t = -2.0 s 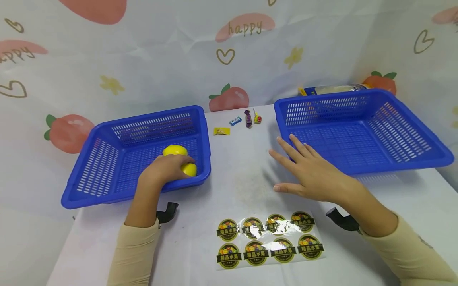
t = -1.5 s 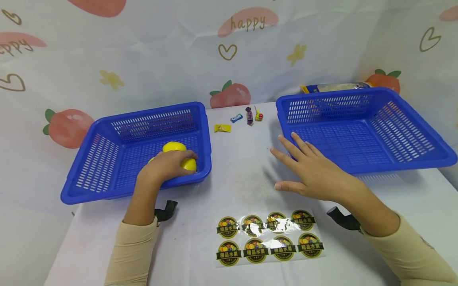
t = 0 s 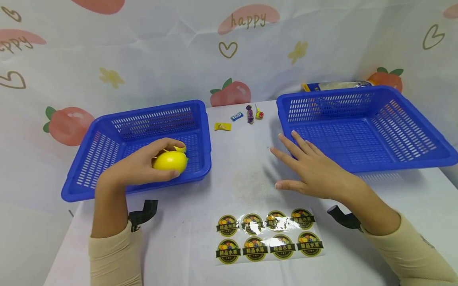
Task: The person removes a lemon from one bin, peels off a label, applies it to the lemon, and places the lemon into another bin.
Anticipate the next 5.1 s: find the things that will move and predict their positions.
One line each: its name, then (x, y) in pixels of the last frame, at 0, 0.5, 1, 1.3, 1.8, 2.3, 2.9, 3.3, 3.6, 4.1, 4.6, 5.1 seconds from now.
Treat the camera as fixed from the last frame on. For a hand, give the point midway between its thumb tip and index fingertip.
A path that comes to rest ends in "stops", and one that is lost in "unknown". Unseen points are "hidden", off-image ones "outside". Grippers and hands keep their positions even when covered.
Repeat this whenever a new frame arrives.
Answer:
yellow lemon: (171, 163) (171, 163) (185, 163) (198, 164) (230, 172) (243, 179) (237, 180) (234, 179) (233, 182) (240, 184) (238, 183) (243, 184)
left hand: (177, 163) (177, 164) (191, 162) (203, 160) (235, 165) (251, 181) (243, 180) (241, 180) (240, 183) (245, 185) (241, 186) (246, 186)

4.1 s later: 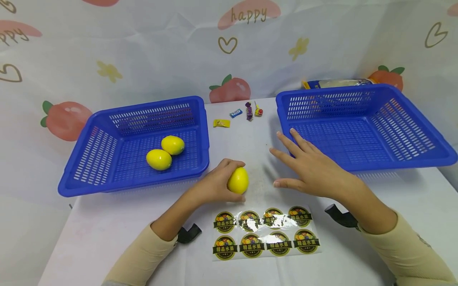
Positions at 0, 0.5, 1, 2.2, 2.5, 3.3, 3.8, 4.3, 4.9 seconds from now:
round black and gold fruit sticker: (225, 222) (225, 222) (225, 222) (225, 222) (225, 222) (226, 222) (226, 224) (225, 227) (238, 199)
left hand: (243, 182) (239, 183) (244, 184) (224, 224) (226, 227) (225, 226) (224, 225) (219, 226) (233, 196)

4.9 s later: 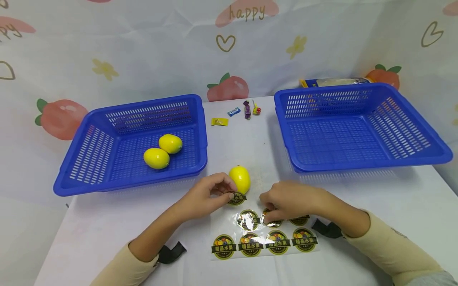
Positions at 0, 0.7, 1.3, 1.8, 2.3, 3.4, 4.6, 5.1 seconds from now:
round black and gold fruit sticker: (236, 198) (241, 178) (240, 174) (241, 175) (241, 176) stops
left hand: (232, 195) (235, 176) (237, 167) (237, 167) (237, 168) (234, 166) (238, 176) (239, 178)
right hand: (269, 219) (243, 182) (236, 182) (237, 183) (237, 184) (238, 184) (238, 184) (235, 178)

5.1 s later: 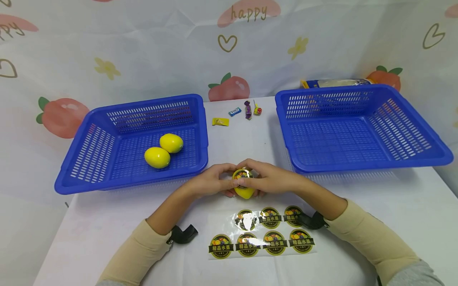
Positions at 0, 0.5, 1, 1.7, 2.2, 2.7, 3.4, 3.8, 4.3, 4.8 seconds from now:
left hand: (239, 178) (241, 179) (241, 179) (240, 180) (238, 183) (237, 184) (235, 174) (210, 150) (209, 150) unknown
right hand: (236, 177) (237, 176) (241, 178) (243, 178) (243, 182) (240, 190) (241, 188) (242, 187) (240, 183) (239, 183)

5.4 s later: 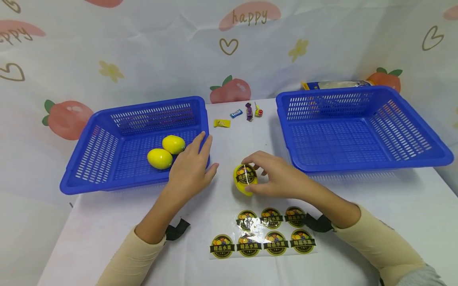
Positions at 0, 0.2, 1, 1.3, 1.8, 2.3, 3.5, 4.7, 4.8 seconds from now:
yellow lemon: (245, 180) (248, 175) (288, 125) (298, 114) (298, 110) (296, 124) stops
round black and gold fruit sticker: (246, 175) (249, 170) (290, 118) (299, 105) (298, 104) (295, 117) stops
right hand: (242, 178) (245, 173) (287, 120) (296, 107) (297, 107) (293, 122) (293, 123) (287, 149) (287, 149)

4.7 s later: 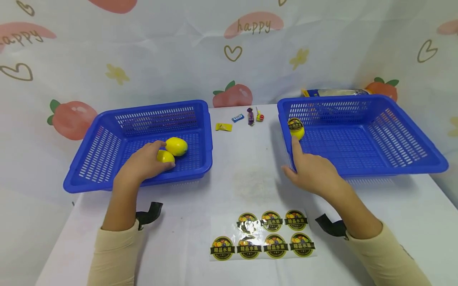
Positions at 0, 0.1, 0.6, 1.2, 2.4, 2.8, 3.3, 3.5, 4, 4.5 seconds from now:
yellow lemon: (163, 160) (163, 159) (163, 161) (163, 162) (169, 158) (172, 156) (186, 154) (191, 149) (241, 180) (239, 182)
left hand: (167, 154) (166, 154) (165, 159) (169, 168) (176, 157) (181, 154) (195, 155) (200, 155) (247, 182) (247, 183)

